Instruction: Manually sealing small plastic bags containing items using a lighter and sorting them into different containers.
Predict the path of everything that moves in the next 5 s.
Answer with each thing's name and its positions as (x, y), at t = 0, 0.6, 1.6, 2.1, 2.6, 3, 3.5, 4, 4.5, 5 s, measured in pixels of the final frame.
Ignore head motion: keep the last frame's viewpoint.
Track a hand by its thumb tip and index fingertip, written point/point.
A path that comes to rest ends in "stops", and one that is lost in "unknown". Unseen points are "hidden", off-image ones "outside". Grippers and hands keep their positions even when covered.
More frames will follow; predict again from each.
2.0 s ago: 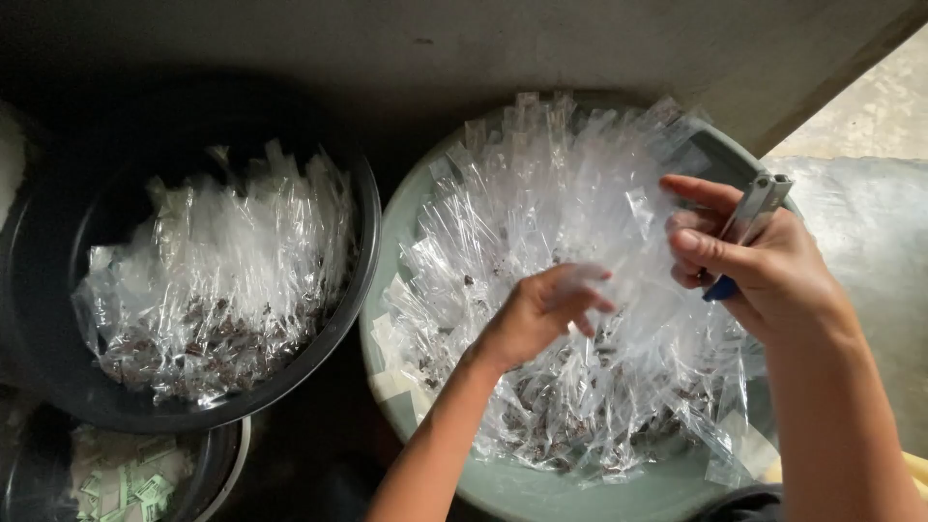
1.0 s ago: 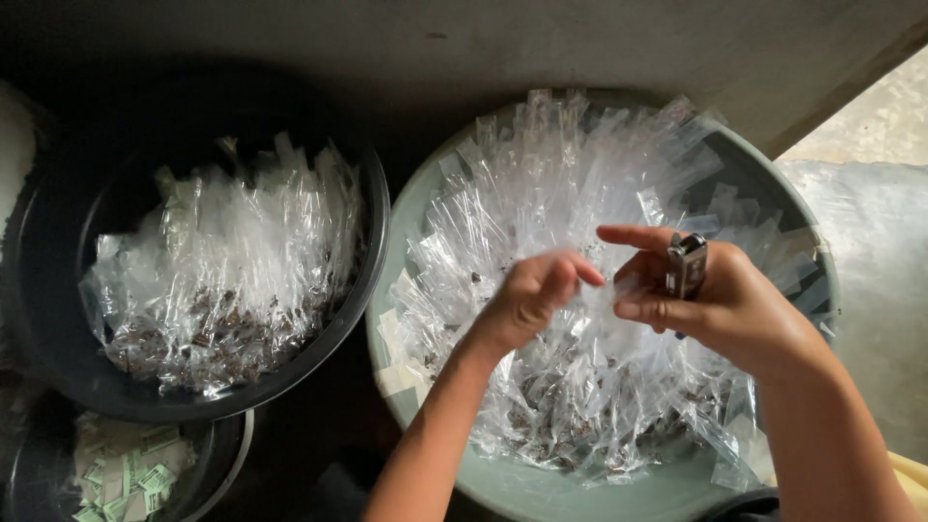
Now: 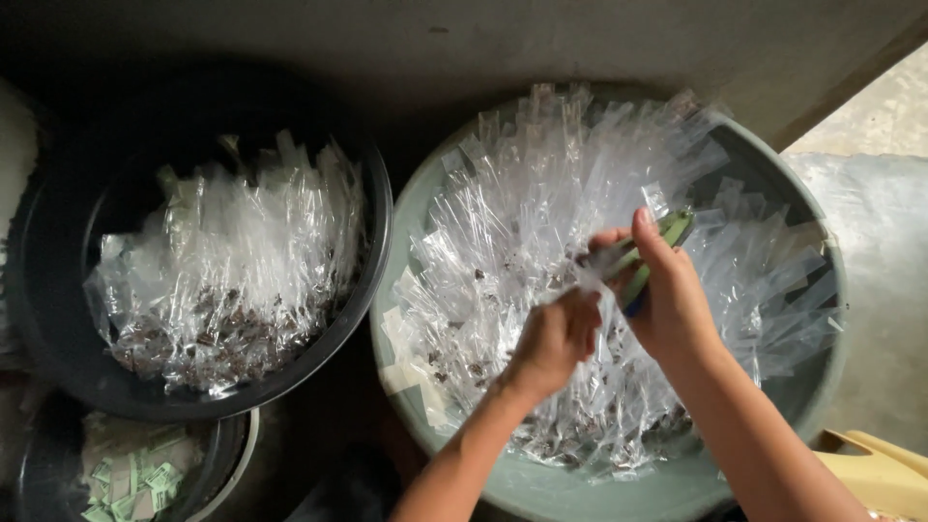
metal stapler with blue end: (655, 254) (779, 241) (754, 233) (701, 241) (683, 243) (683, 246) (815, 230) (796, 224) (760, 236) (730, 250)
bunch of narrow clear plastic bags: (597, 273) (353, 166) hidden hidden hidden hidden hidden hidden hidden hidden
bunch of narrow clear plastic bags: hidden hidden (480, 217) (615, 252) (603, 270) (604, 276) (688, 258) (677, 243) (667, 254) (637, 273)
left hand: (598, 298)/(604, 329) (339, 238)/(346, 238) (492, 234)/(492, 240) (612, 289)/(607, 263) (593, 271)/(591, 262) (598, 288)/(608, 276) (524, 260)/(520, 221) (553, 213)/(555, 209) (567, 194)/(551, 179) (611, 272)/(622, 249)
right hand: (645, 206)/(604, 235) (783, 234)/(799, 202) (727, 192)/(730, 220) (651, 225)/(646, 213) (630, 250)/(611, 222) (632, 255)/(633, 251) (735, 225)/(755, 213) (722, 217)/(734, 215) (696, 234)/(704, 240) (668, 258)/(669, 264)

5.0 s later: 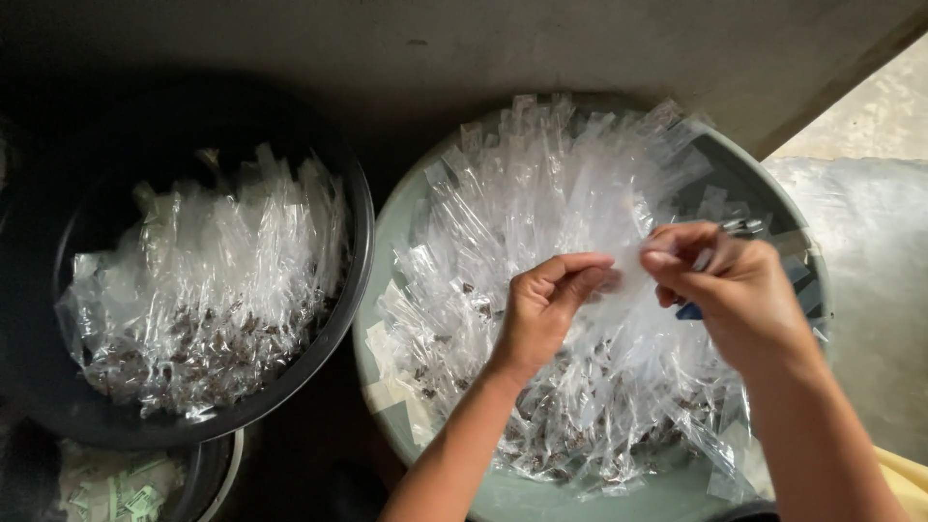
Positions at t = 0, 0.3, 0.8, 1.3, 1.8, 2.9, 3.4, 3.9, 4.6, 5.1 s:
metal stapler with blue end: (718, 258) (742, 269) (750, 237) (677, 253) (771, 234) (695, 231) (678, 269) (701, 251) (704, 253) (685, 271)
bunch of narrow clear plastic bags: (626, 283) (639, 311) (649, 286) (631, 306) (222, 211) hidden hidden hidden hidden hidden
bunch of narrow clear plastic bags: hidden hidden hidden hidden hidden (522, 167) (577, 267) (613, 290) (623, 298) (588, 296)
left hand: (601, 282)/(610, 259) (608, 324)/(623, 307) (635, 304)/(636, 344) (630, 336)/(644, 354) (249, 248)/(213, 233) (533, 205)/(532, 198) (579, 284)/(580, 249) (585, 316)/(598, 268) (522, 268)/(510, 244) (546, 288)/(541, 266)
right hand: (657, 267)/(657, 273) (679, 285)/(670, 276) (695, 212)/(692, 195) (655, 213)/(645, 267) (733, 214)/(736, 225) (645, 221)/(646, 227) (622, 259)/(621, 259) (654, 246)/(639, 233) (644, 266)/(634, 241) (626, 289)/(612, 261)

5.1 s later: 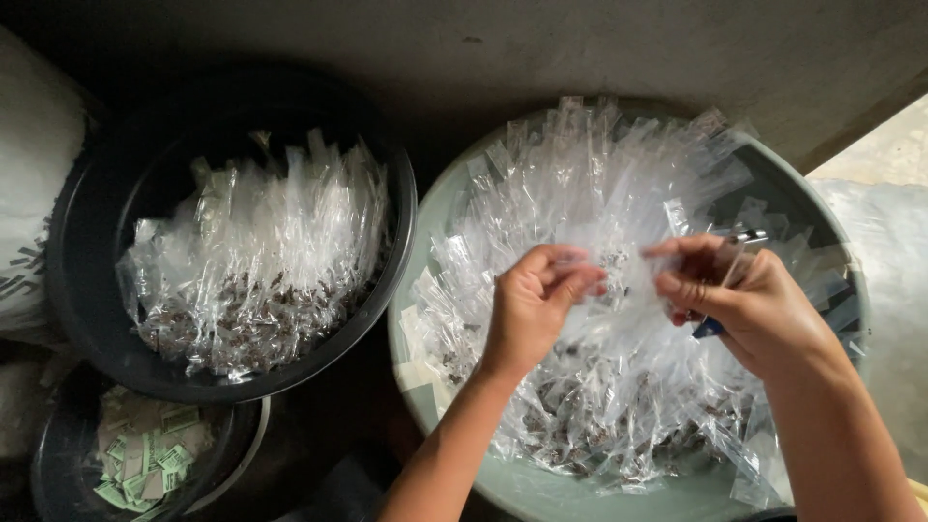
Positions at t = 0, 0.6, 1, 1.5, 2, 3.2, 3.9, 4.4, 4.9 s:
metal stapler with blue end: (731, 271) (677, 291) (731, 263) (702, 263) (768, 248) (707, 277) (697, 278) (679, 283) (753, 277)
bunch of narrow clear plastic bags: (631, 290) (608, 310) (651, 284) (647, 325) (256, 201) hidden hidden hidden hidden
bunch of narrow clear plastic bags: hidden hidden hidden hidden hidden (471, 268) (616, 302) (604, 311) (647, 303)
left hand: (591, 279)/(587, 258) (626, 375)/(595, 229) (637, 303)/(649, 350) (648, 350)/(653, 383) (264, 235)/(247, 233) (485, 288)/(483, 281) (615, 333)/(619, 339) (580, 324)/(607, 331) (452, 274)/(426, 257)
right hand: (670, 285)/(656, 258) (627, 328)/(627, 311) (684, 228)/(689, 218) (692, 222)/(676, 272) (727, 252)/(724, 245) (649, 270)/(649, 260) (645, 279)/(642, 272) (630, 287)/(627, 277) (679, 283)/(695, 273)

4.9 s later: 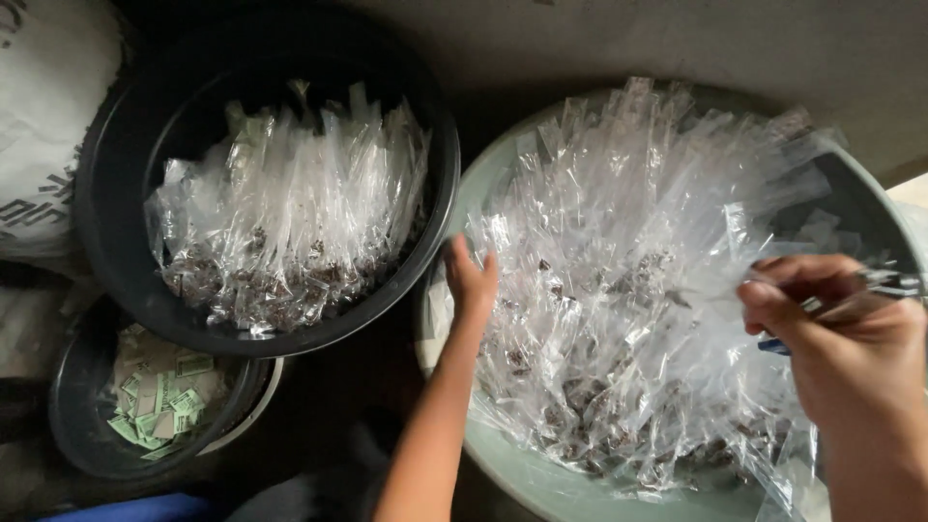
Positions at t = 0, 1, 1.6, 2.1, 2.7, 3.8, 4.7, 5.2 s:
metal stapler with blue end: (848, 304) (773, 295) (772, 297) (821, 291) (837, 295) (849, 283) (589, 410) (777, 301)
bunch of narrow clear plastic bags: (713, 316) (672, 306) (672, 314) (695, 321) (713, 320) (723, 380) (311, 197) hidden
left hand: (488, 256)/(463, 236) (672, 276)/(654, 261) (673, 297)/(662, 280) (656, 318)/(654, 309) (741, 347)/(732, 333) (694, 436)/(699, 452) (329, 237)/(298, 217) (523, 231)/(493, 224)
right hand: (756, 299)/(776, 291) (711, 299)/(699, 257) (707, 299)/(704, 299) (747, 289)/(752, 306) (743, 303)/(752, 289) (853, 231)/(831, 281) (597, 425)/(601, 416) (720, 292)/(709, 252)

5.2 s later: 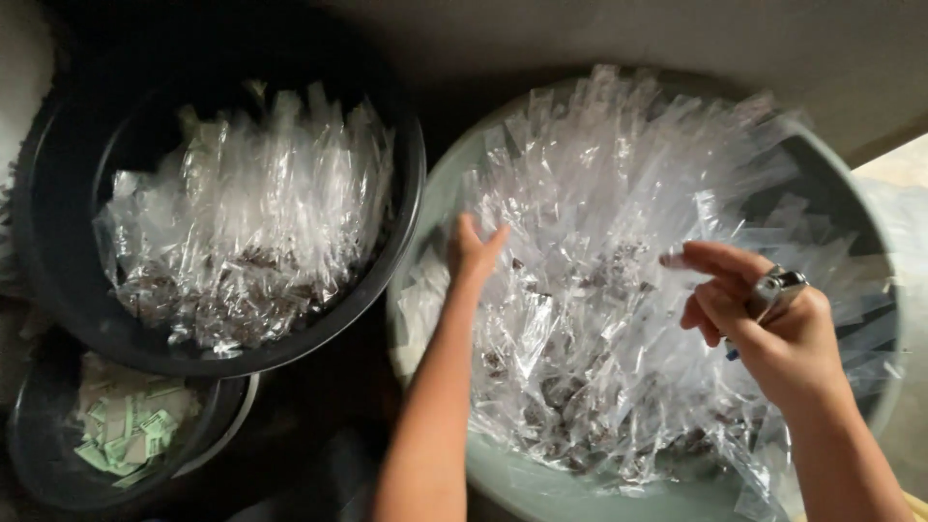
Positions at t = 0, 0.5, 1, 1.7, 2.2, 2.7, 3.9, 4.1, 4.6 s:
metal stapler with blue end: (767, 302) (785, 283) (788, 277) (765, 289) (767, 306) (797, 286) (765, 288) (656, 298) (772, 277)
bunch of narrow clear plastic bags: hidden (608, 242) (677, 291) (662, 316) (665, 331) (679, 310) (265, 191) (278, 213) hidden
left hand: (505, 230)/(474, 223) (590, 220)/(597, 208) (653, 289)/(655, 255) (654, 325)/(673, 305) (624, 291)/(655, 319) (662, 331)/(665, 368) (278, 214)/(240, 196) (309, 263)/(290, 241) (544, 210)/(515, 165)
right hand: (708, 293)/(695, 251) (704, 275)/(712, 265) (719, 268)/(721, 261) (702, 287)/(691, 274) (696, 329)/(675, 254) (728, 282)/(726, 254) (736, 295)/(734, 284) (645, 310)/(645, 304) (730, 282)/(730, 262)

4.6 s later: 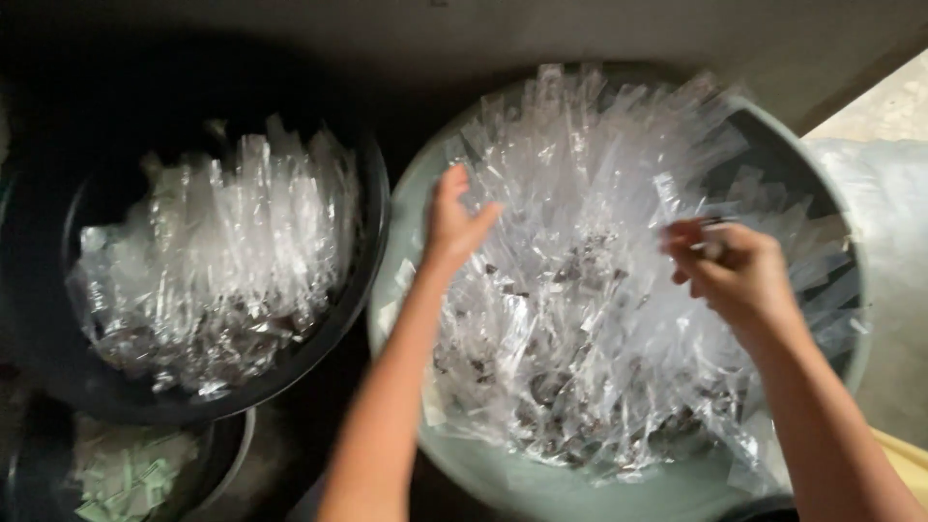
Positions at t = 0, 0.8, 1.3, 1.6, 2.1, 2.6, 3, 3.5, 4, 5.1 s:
metal stapler with blue end: (708, 244) (735, 244) (717, 250) (693, 266) (751, 236) (803, 242) (849, 246) (769, 239) (710, 251) (776, 241)
bunch of narrow clear plastic bags: hidden (622, 222) (612, 246) (604, 254) (659, 270) (682, 291) (705, 270) (663, 278) (630, 287) (655, 285)
left hand: (495, 208)/(461, 169) (604, 221)/(596, 192) (620, 273)/(624, 238) (615, 263)/(599, 249) (622, 301)/(637, 262) (671, 330)/(677, 341) (496, 200)/(447, 191) (522, 173)/(527, 176) (624, 273)/(596, 243) (542, 176)/(533, 172)
right hand: (670, 254)/(669, 235) (669, 245)/(665, 214) (657, 246)/(662, 244) (638, 269)/(624, 253) (698, 231)/(681, 195) (725, 251)/(740, 230) (748, 245)/(765, 235) (695, 253)/(703, 249) (651, 264)/(640, 210) (698, 253)/(711, 244)

